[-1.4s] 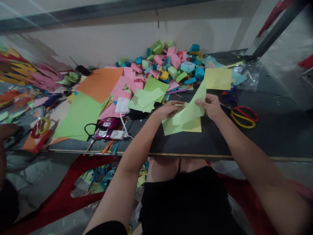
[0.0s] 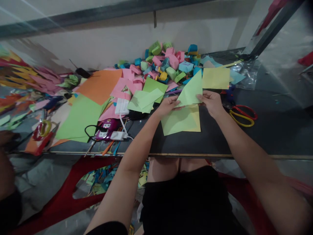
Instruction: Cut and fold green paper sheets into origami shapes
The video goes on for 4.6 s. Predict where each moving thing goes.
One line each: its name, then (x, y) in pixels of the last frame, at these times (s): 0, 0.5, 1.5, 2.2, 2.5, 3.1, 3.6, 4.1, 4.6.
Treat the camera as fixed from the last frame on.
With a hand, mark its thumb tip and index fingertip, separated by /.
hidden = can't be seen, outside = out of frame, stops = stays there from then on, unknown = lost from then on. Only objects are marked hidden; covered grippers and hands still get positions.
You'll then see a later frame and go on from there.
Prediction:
light green paper sheet: (192, 93) (187, 98) (187, 92) (197, 91) (189, 104) (189, 103) (188, 104) (184, 106) (187, 109)
right hand: (195, 95)/(196, 94) (197, 94)/(199, 90) (194, 109)/(191, 90) (200, 92)/(200, 90) (191, 100)/(192, 98) (195, 94)/(195, 98) (192, 96)/(193, 98) (188, 102)/(191, 103) (190, 104)/(191, 105)

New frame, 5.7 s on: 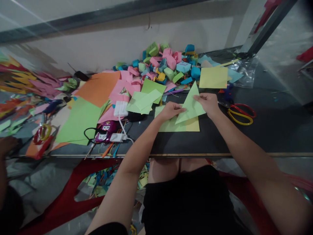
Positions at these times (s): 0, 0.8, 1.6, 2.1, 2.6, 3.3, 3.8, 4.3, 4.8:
light green paper sheet: (192, 106) (201, 100) (194, 101) (187, 106) (185, 109) (184, 100) (178, 95) (181, 96) (189, 100)
left hand: (188, 110)/(180, 115) (184, 108)/(182, 109) (184, 106)/(181, 109) (184, 104)/(182, 104) (178, 99)/(181, 101) (185, 103)/(183, 101) (177, 99)/(177, 97) (178, 100)/(177, 97) (182, 98)/(181, 99)
right hand: (190, 96)/(194, 98) (204, 85)/(207, 90) (196, 91)/(198, 92) (185, 107)/(186, 102) (190, 103)/(187, 101) (188, 99)/(190, 98) unknown

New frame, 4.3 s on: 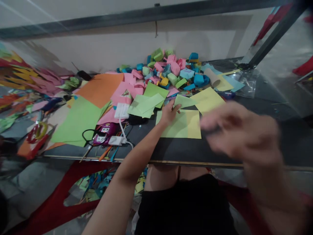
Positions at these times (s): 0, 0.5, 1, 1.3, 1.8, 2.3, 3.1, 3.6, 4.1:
light green paper sheet: (183, 102) (192, 106) (191, 106) (192, 106) (188, 114) (186, 114) (185, 109) (186, 108) (187, 112)
left hand: (179, 105)/(179, 103) (184, 104)/(183, 105) (183, 104)/(180, 103) (181, 102)/(179, 103) (185, 106)/(184, 107) (187, 109)/(180, 115) (185, 106)/(176, 112) (184, 106)/(179, 111) (186, 108)/(186, 107)
right hand: (188, 154)/(185, 130) (191, 102)/(197, 108) (193, 102)/(193, 104) (196, 100)/(201, 108) (186, 105)/(192, 113) (184, 114)/(191, 116) (191, 114)/(193, 114) (187, 110)/(190, 107) (189, 108)/(188, 108)

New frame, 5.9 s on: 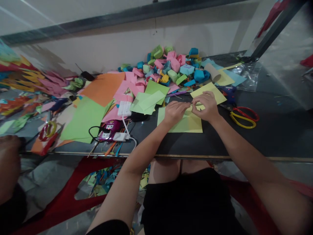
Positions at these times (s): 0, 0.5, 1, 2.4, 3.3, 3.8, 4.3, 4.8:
light green paper sheet: (190, 107) (192, 104) (192, 104) (185, 104) (184, 101) (186, 97) (183, 102) (187, 96)
left hand: (187, 106)/(190, 107) (186, 104)/(189, 104) (186, 104)/(189, 105) (184, 101)/(174, 109) (182, 100)/(179, 93) (179, 97)/(178, 99) (192, 111)/(184, 105) (191, 108)/(185, 94)
right hand: (193, 106)/(193, 106) (197, 103)/(197, 103) (197, 103)/(196, 103) (188, 103)/(190, 105) (186, 105)/(187, 100) (189, 97)/(190, 106) (189, 103)/(194, 104) (188, 105)/(194, 106)

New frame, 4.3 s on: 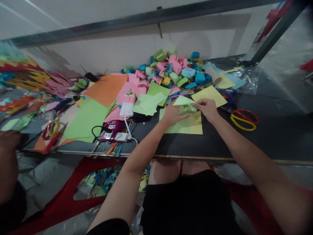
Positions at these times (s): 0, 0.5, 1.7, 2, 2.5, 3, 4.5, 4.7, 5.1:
light green paper sheet: (184, 104) (188, 98) (185, 99) (188, 103) (188, 112) (191, 95) (194, 96) (194, 92) (196, 95)
left hand: (193, 113)/(185, 107) (192, 109)/(186, 96) (177, 97)/(174, 100) (180, 99)/(178, 100) (187, 109)/(187, 106) (182, 100)/(170, 89) (186, 102)/(186, 102) (184, 101)/(185, 100) (191, 108)/(188, 102)
right hand: (190, 105)/(195, 106) (189, 107)/(195, 108) (196, 98)/(199, 101) (195, 101)/(196, 101) (197, 102)/(192, 109) (203, 94)/(197, 97) (192, 101)/(192, 100) (192, 100)/(196, 95) (194, 98)/(193, 101)

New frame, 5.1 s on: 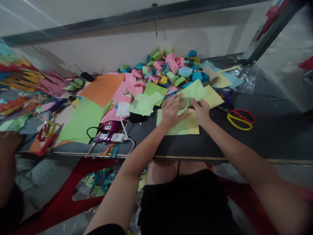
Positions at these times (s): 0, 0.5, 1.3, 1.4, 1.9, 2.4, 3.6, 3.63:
light green paper sheet: (192, 95) (190, 103) (191, 107) (191, 107) (186, 97) (179, 95) (180, 98) (181, 97)
left hand: (187, 108)/(185, 102) (186, 103)/(173, 112) (189, 107)/(176, 116) (189, 108)/(177, 115) (181, 100)/(174, 109) (175, 97)/(169, 107) (180, 98)/(175, 108) (180, 98)/(175, 108)
right hand: (190, 98)/(189, 101) (191, 98)/(191, 98) (193, 96)/(196, 106) (194, 95)/(199, 106) (188, 99)/(193, 110) (182, 105)/(189, 114) (188, 105)/(193, 113) (187, 105)/(193, 112)

